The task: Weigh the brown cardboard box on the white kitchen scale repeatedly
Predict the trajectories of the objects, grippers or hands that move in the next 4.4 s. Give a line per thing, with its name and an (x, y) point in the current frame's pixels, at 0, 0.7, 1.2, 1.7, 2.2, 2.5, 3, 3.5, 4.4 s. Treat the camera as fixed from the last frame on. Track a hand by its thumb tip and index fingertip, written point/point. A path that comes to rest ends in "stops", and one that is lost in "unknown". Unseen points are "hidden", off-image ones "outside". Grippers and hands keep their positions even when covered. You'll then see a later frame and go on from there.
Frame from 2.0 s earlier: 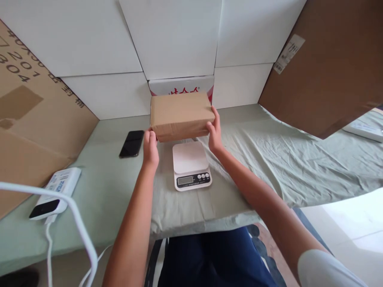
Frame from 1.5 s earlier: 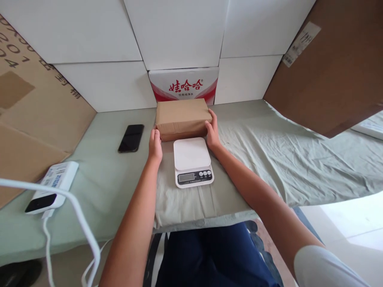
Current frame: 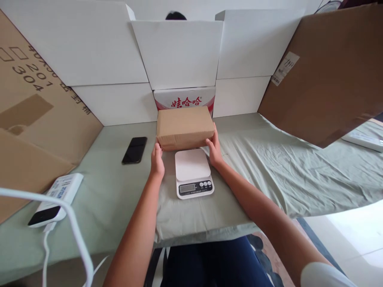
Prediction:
small brown cardboard box: (185, 128) (194, 149) (192, 150) (195, 149) (184, 131) (185, 132) (185, 132) (185, 133) (188, 150)
left hand: (156, 144)/(162, 137) (159, 185)/(165, 163) (156, 183)/(161, 162) (158, 177)/(163, 163) (157, 141)/(165, 138) (145, 141)/(152, 136) (148, 142)/(154, 136) (155, 141)/(162, 136) (150, 184)/(155, 164)
right hand: (206, 139)/(211, 123) (221, 164)/(225, 145) (226, 161)/(224, 145) (229, 154)/(228, 139) (206, 133)/(206, 125) (214, 134)/(217, 123) (214, 134)/(215, 127) (208, 135)/(208, 125) (219, 171)/(225, 148)

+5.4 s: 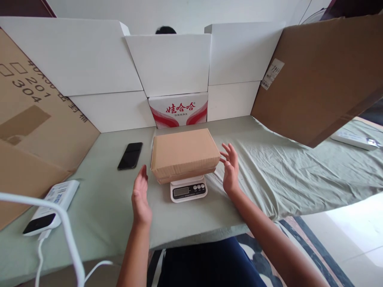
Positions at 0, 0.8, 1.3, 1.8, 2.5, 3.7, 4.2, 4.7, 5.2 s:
small brown cardboard box: (184, 155) (184, 155) (182, 154) (173, 134) (179, 137) (184, 143) (184, 154) stops
left hand: (134, 189)/(143, 168) (141, 188)/(150, 169) (138, 185)/(150, 166) (144, 144)/(152, 138) (148, 145)/(154, 139) (149, 180)/(156, 161) (148, 190)/(155, 171) (144, 189)/(149, 168) (142, 187)/(148, 167)
right hand: (225, 161)/(228, 144) (218, 167)/(220, 148) (215, 166)/(214, 147) (193, 138)/(196, 125) (202, 138)/(203, 128) (207, 158)/(214, 137) (209, 169)/(216, 146) (215, 166)/(220, 145) (216, 162)/(217, 145)

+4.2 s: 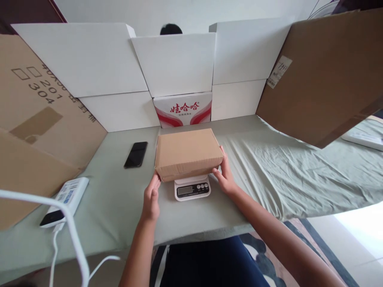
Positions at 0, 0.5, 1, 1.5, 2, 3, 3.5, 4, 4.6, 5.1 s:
small brown cardboard box: (188, 154) (188, 154) (188, 154) (187, 151) (183, 131) (185, 136) stops
left hand: (153, 189)/(160, 170) (150, 187)/(154, 167) (148, 185)/(153, 166) (153, 183)/(158, 167) (158, 143)/(163, 139) (152, 145)/(157, 141) (157, 144)/(164, 140) (160, 145)/(166, 143) (160, 145)/(165, 141) (160, 145)/(163, 140)
right hand: (213, 169)/(220, 146) (219, 166)/(225, 145) (219, 162)/(221, 145) (217, 164)/(219, 142) (201, 138)/(205, 125) unknown

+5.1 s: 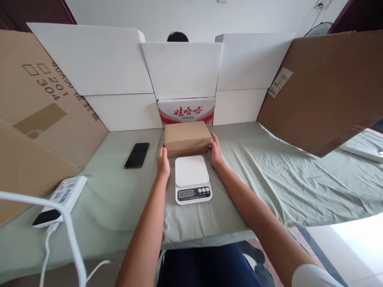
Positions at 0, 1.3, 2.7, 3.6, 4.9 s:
small brown cardboard box: (187, 139) (187, 139) (191, 157) stops
left hand: (163, 147)/(165, 142) (158, 146)/(163, 142) (157, 185)/(161, 168) (151, 185)/(153, 167) (153, 184)/(154, 168)
right hand: (211, 140)/(210, 133) (209, 141)/(207, 133) (216, 173)/(221, 152) (228, 166)/(230, 150) (227, 163)/(220, 153)

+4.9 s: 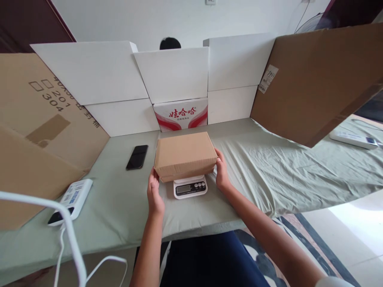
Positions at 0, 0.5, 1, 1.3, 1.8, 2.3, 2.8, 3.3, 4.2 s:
small brown cardboard box: (184, 155) (184, 156) (185, 155) (185, 156) (185, 154) (181, 136) (183, 139) (183, 138) (184, 152)
left hand: (152, 181)/(153, 167) (153, 180)/(154, 167) (156, 179)/(159, 168) (156, 179)/(159, 168) (156, 178)/(160, 167) (157, 146)/(161, 150) (159, 146)/(162, 151) (157, 147)/(163, 145) (153, 185)/(159, 171)
right hand: (218, 157)/(213, 149) (218, 158)/(212, 150) (218, 157)/(211, 150) (218, 158)/(210, 150) (220, 157)/(211, 148) (196, 144)/(200, 135) (200, 148)/(202, 139) (200, 149)/(201, 137) (207, 166)/(208, 150)

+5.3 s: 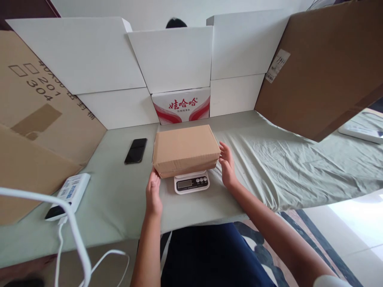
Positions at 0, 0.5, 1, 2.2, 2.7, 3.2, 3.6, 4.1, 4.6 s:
small brown cardboard box: (186, 150) (184, 142) (182, 131) (185, 142) (182, 147) (183, 149) (182, 149) (183, 148) (182, 127)
left hand: (151, 181)/(155, 164) (147, 168)/(154, 152) (157, 141)/(163, 137) (151, 176)/(155, 159) (149, 177)/(154, 161) (149, 179)/(152, 162) (149, 180)/(149, 163) (150, 180)/(153, 163) (160, 141)/(164, 139)
right hand: (218, 158)/(219, 144) (213, 153)/(216, 133) (200, 136)/(203, 124) (212, 157)/(219, 135) (212, 162)/(213, 141) (213, 162)/(214, 142) (215, 161)/(217, 141) (215, 159)/(215, 140) (203, 136)/(205, 123)

